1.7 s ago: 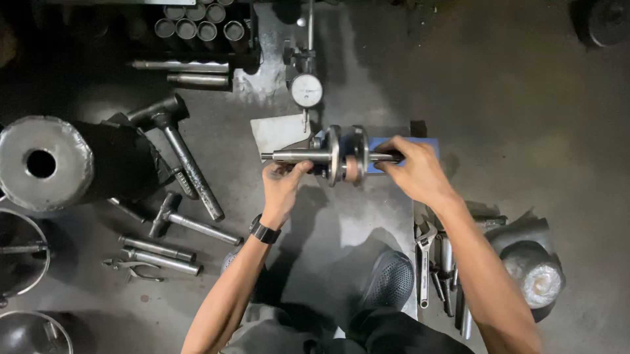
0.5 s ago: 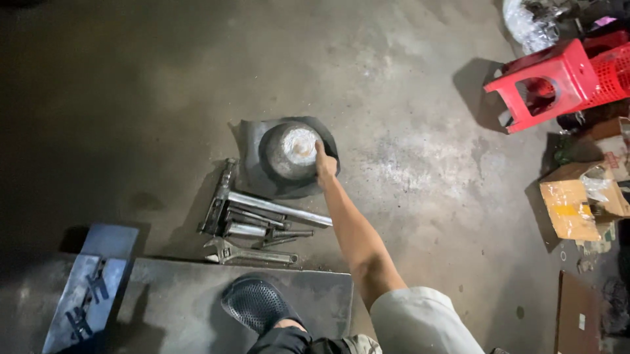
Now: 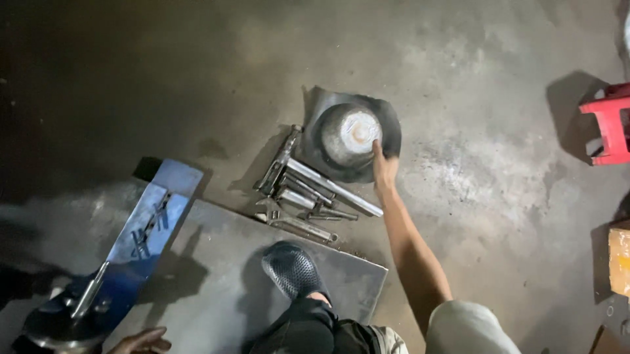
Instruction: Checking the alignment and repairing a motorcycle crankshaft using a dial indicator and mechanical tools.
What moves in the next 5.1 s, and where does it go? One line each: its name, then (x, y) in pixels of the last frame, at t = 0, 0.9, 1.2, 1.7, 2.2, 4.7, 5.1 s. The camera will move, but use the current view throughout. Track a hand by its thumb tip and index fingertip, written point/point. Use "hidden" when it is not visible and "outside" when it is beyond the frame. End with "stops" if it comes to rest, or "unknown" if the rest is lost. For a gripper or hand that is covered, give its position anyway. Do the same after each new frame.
steel crankshaft with connecting rod: (69, 325) (75, 303) (71, 302) (60, 309) (63, 309) outside outside
right hand: (379, 141)/(385, 140) (52, 273)/(83, 258) (57, 270)/(89, 271) (65, 292)/(66, 274) (75, 279)/(80, 268) outside unknown

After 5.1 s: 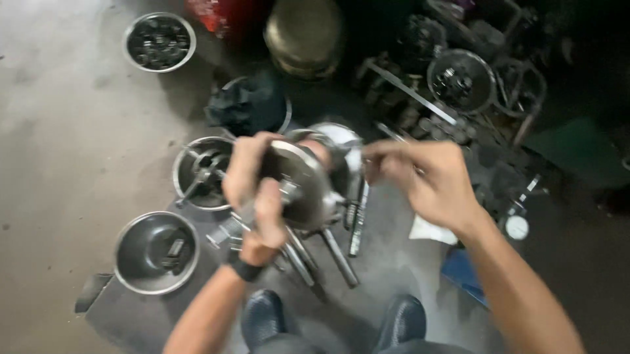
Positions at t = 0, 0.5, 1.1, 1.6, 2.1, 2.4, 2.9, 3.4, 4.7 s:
steel crankshaft with connecting rod: (300, 182) (312, 125) (319, 128) (319, 114) (319, 114) (319, 114) (321, 115) (324, 112) (331, 127)
steel punch with mushroomed head: (300, 189) (300, 189) (300, 189) (286, 196) (272, 204) (264, 105) (317, 48) (334, 74) (348, 99)
large steel-handled hammer: (361, 205) (361, 205) (361, 205) (361, 205) (361, 205) (361, 205) (361, 205) (361, 205) (441, 62)
left hand: (280, 185)/(278, 140) (304, 109)/(300, 94) (323, 115)/(314, 104) (313, 135)/(290, 94) (269, 201)/(279, 202) (290, 128)/(292, 103) (332, 67)/(330, 49) (344, 88)/(340, 75) (353, 120)/(347, 109)
right hand: (382, 162)/(370, 148) (428, 172)/(414, 173) (360, 205)/(355, 207) (299, 202)/(307, 198) (324, 195)/(322, 198) (355, 169)/(368, 174) (312, 140)/(332, 88) (312, 142)/(339, 92) (436, 83)/(427, 117)

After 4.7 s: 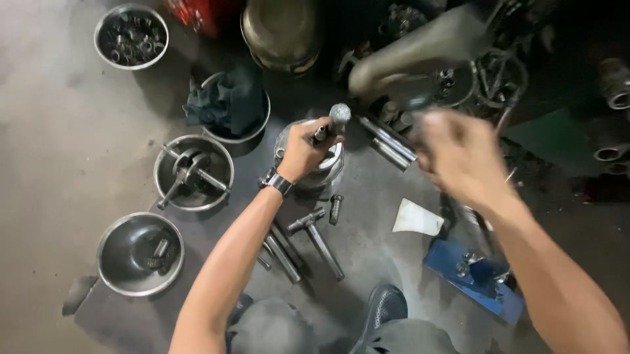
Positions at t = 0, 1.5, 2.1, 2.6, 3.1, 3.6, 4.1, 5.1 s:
steel crankshaft with connecting rod: (321, 149) (310, 160) (312, 157) (311, 151) (313, 161) (308, 155) (306, 156) (325, 149)
steel punch with mushroomed head: (338, 121) (322, 133) (327, 131) (341, 135) (321, 133) (320, 126) (319, 128) (329, 124)
large steel-handled hammer: (438, 113) (422, 231) (387, 151) (427, 189) (465, 225) (435, 195) (443, 156) (421, 228)
left hand: (342, 142)/(337, 131) (331, 151)/(326, 143) (332, 152)/(328, 138) (335, 150)/(334, 132) (333, 151)/(327, 143) (332, 144)/(325, 133) (324, 148)/(320, 136) (342, 136)/(336, 128)
right hand: (428, 119)/(418, 148) (430, 225)/(409, 239) (379, 141)/(381, 165) (382, 176)/(383, 198) (448, 228)/(433, 240) (444, 198)/(415, 208) (407, 167)/(401, 183) (397, 222)/(402, 227)

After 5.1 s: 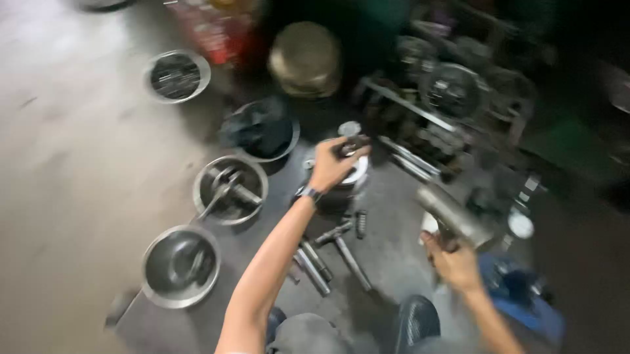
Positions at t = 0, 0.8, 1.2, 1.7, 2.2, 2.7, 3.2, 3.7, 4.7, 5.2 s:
steel crankshaft with connecting rod: (346, 163) (336, 169) (339, 176) (284, 168) (290, 197) (424, 296) (581, 330) (549, 351) (468, 279) (445, 283)
steel punch with mushroomed head: (349, 138) (308, 249) (323, 232) stops
large steel-handled hammer: (450, 239) (392, 207) stops
left hand: (364, 149)/(357, 142) (315, 248)/(301, 248) (355, 174)/(330, 145) (265, 161)/(273, 149) (245, 214)/(263, 194) (439, 249)/(465, 251) outside outside (459, 265)/(454, 266) (460, 269)/(449, 255)
right hand: (424, 234)/(429, 239) (361, 244)/(365, 233) (343, 264)/(343, 254) (349, 268)/(346, 260) (321, 261)/(311, 211) (544, 323)/(521, 296) outside outside (543, 287)/(554, 280) (571, 320)/(559, 317)

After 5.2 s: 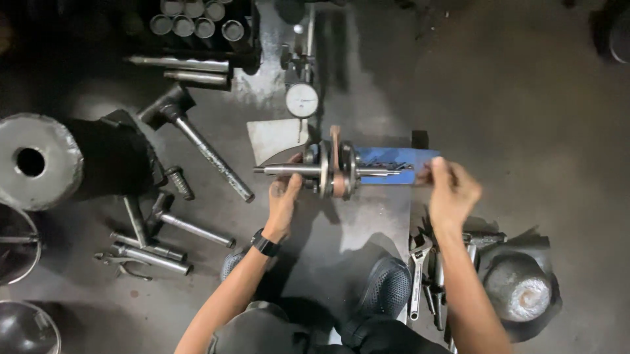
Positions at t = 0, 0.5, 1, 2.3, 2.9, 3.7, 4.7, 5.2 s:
left hand: (299, 173)/(298, 156) (303, 170)/(303, 159) (299, 169)/(302, 159) (303, 163)/(306, 155) (299, 168)/(299, 154) (302, 170)/(303, 154) (312, 177)/(303, 153) (312, 175)/(308, 156)
right hand: (432, 162)/(423, 164) (344, 179)/(348, 146) (341, 180)/(341, 149) (342, 172)/(345, 146) (341, 178)/(338, 148) (342, 174)/(340, 149) (381, 148)/(377, 165) (376, 161)/(374, 163)

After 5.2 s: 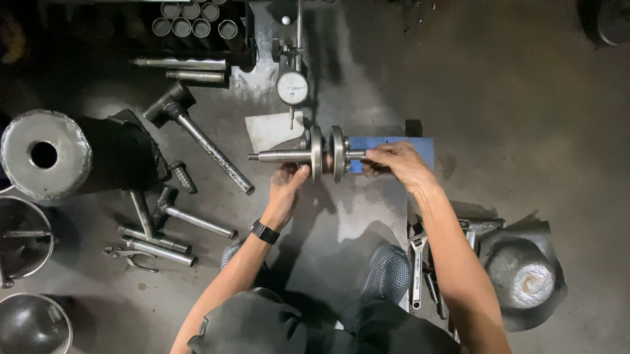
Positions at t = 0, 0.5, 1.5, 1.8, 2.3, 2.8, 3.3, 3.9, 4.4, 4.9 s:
right hand: (369, 153)/(368, 157) (368, 150)/(366, 158) (363, 166)/(364, 150) (372, 144)/(369, 158) (360, 173)/(364, 144) (338, 179)/(335, 143) (340, 176)/(336, 148) (382, 136)/(372, 154) (364, 166)/(363, 155) (369, 159)/(369, 158)

